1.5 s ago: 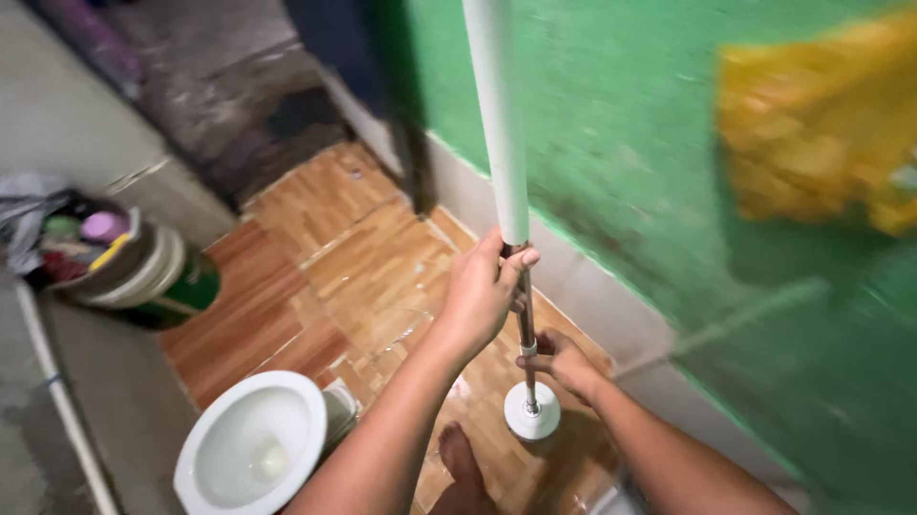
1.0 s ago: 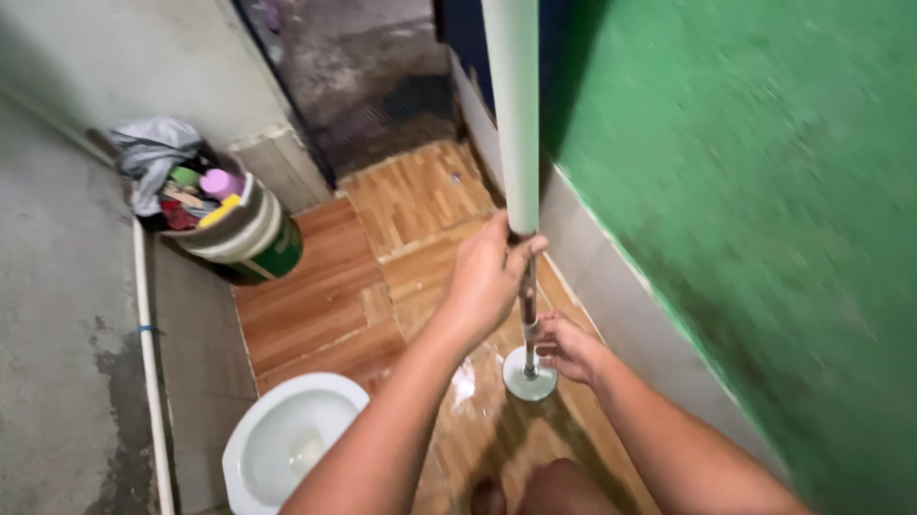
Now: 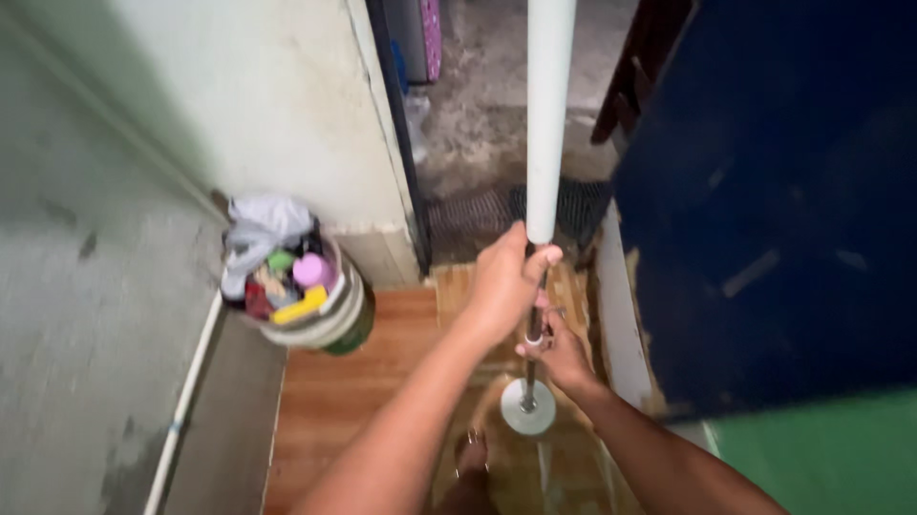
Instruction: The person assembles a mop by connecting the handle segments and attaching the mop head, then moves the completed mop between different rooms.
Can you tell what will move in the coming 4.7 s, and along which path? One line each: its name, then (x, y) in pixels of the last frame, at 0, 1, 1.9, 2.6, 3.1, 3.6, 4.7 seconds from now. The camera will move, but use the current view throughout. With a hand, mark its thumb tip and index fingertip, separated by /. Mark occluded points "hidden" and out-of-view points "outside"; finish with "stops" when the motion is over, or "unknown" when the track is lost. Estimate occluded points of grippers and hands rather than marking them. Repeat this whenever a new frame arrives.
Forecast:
white and steel spin mop: (537, 279) (542, 21) outside outside outside outside outside
left hand: (559, 248)/(542, 245) (546, 53)/(546, 58) outside outside outside outside outside
right hand: (521, 350)/(532, 322) outside outside outside outside outside outside

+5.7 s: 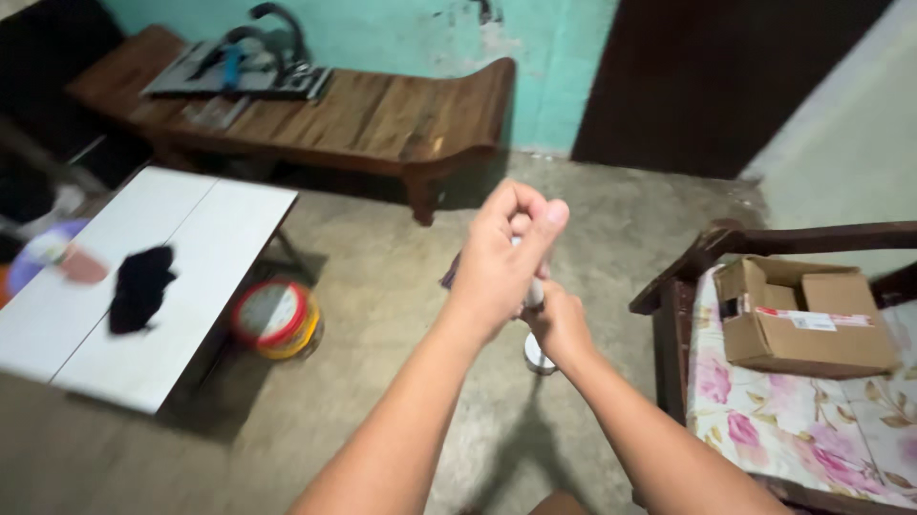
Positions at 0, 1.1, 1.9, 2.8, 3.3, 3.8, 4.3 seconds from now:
white and steel spin mop: (534, 298) (606, 153) (685, 140) (628, 137) (644, 119) (632, 124) (628, 53)
left hand: (561, 210)/(543, 226) (617, 121)/(621, 125) (596, 11)/(600, 25) (552, 17)/(558, 27) (545, 28)/(551, 38) (540, 35)/(546, 46) (625, 22)/(618, 4)
right hand: (516, 311)/(522, 291) (596, 198)/(590, 192) (729, 151)/(720, 153) (651, 138)/(656, 152) (669, 126)/(672, 137) (646, 128)/(649, 141) (630, 54)/(619, 57)

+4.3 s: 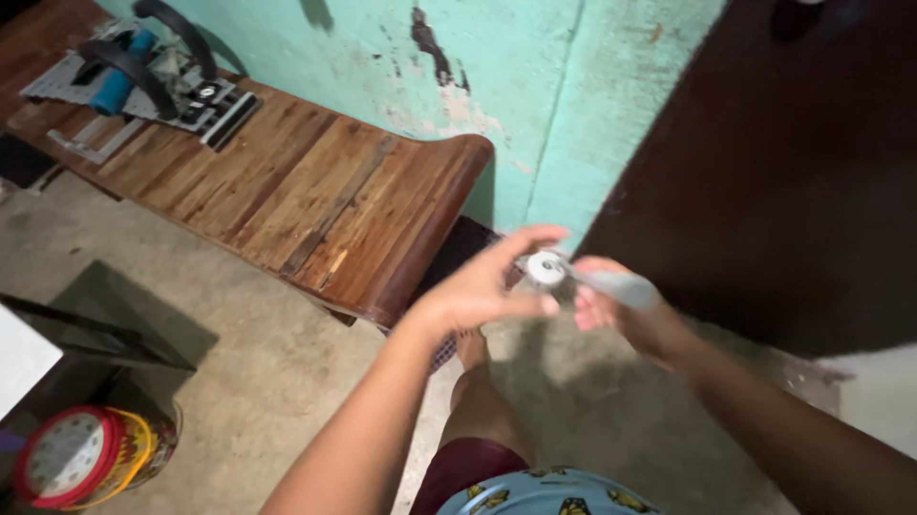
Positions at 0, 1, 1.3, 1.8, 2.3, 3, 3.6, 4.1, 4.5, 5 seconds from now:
white and steel spin mop: (590, 279) (502, 277) (615, 301) (718, 341) (439, 284) (583, 408) (431, 428) (229, 478) (513, 501) outside
left hand: (545, 298)/(551, 239) (478, 224)/(467, 256) (611, 263)/(600, 284) (725, 321)/(722, 327) (392, 209)/(376, 240) (570, 382)/(568, 399) (387, 399)/(378, 432) (100, 462)/(70, 513) (490, 479)/(474, 502) outside
right hand: (590, 286)/(574, 275) (486, 278)/(492, 272) (594, 303)/(601, 300) (678, 344)/(686, 345) (411, 299)/(422, 290) (557, 408)/(574, 406) (417, 415)/(435, 419) (242, 451)/(251, 443) (494, 475)/(504, 475) outside

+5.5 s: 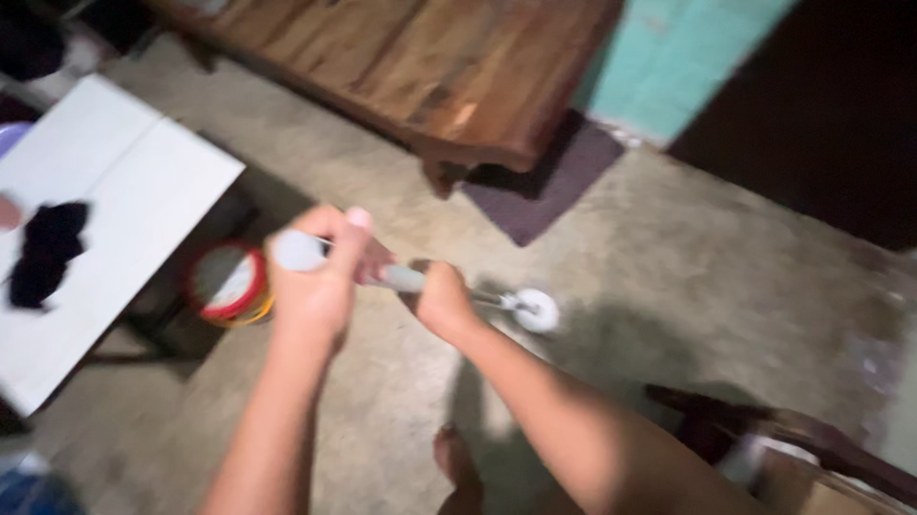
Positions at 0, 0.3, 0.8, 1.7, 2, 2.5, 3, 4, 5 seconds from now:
white and steel spin mop: (413, 280) (272, 307) (433, 285) (320, 273) (255, 262) (284, 180) (254, 115) (118, 29) (66, 2)
left hand: (362, 216)/(364, 254) (176, 263)/(176, 314) (392, 251)/(389, 275) (251, 273)/(276, 296) (158, 242)/(184, 271) (247, 168)/(259, 187) (215, 88)/(234, 105) outside outside
right hand: (396, 286)/(406, 287) (266, 312)/(280, 308) (416, 286)/(429, 292) (334, 295)/(339, 289) (281, 296)/(281, 282) (311, 210)/(315, 202) (275, 157)/(280, 150) (163, 68)/(161, 71) (120, 52)/(130, 64)

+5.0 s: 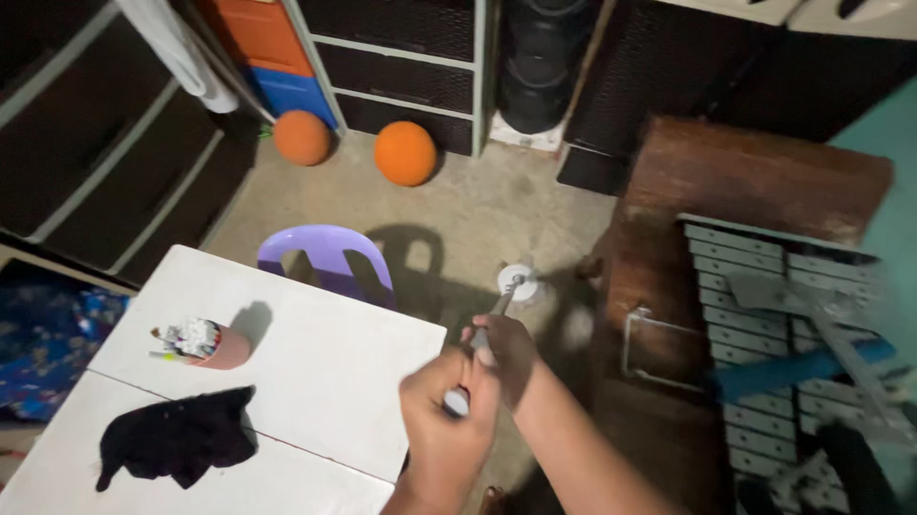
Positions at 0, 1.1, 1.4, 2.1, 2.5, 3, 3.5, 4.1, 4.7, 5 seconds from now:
white and steel spin mop: (484, 333) (482, 266) (454, 322) outside outside outside outside outside outside outside
left hand: (484, 353)/(476, 393) (496, 278)/(490, 300) (451, 352)/(450, 373) outside outside outside unknown
right hand: (491, 318)/(483, 328) (494, 286)/(487, 287) (486, 327)/(474, 302) outside outside outside outside outside outside outside

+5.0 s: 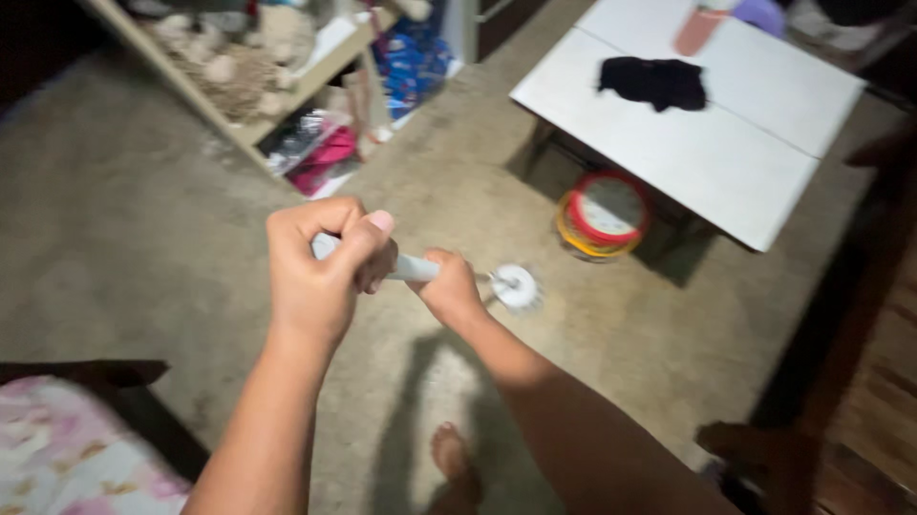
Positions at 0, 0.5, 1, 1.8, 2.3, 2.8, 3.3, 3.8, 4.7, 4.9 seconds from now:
white and steel spin mop: (426, 269) (399, 230) (440, 127) (433, 17) outside outside outside outside outside outside
left hand: (381, 218)/(350, 269) (348, 196)/(326, 236) (403, 76)/(397, 97) outside outside outside outside outside outside outside
right hand: (412, 277)/(428, 278) (400, 244)/(412, 243) (437, 159)/(456, 166) (439, 70)/(444, 64) outside outside outside outside outside outside

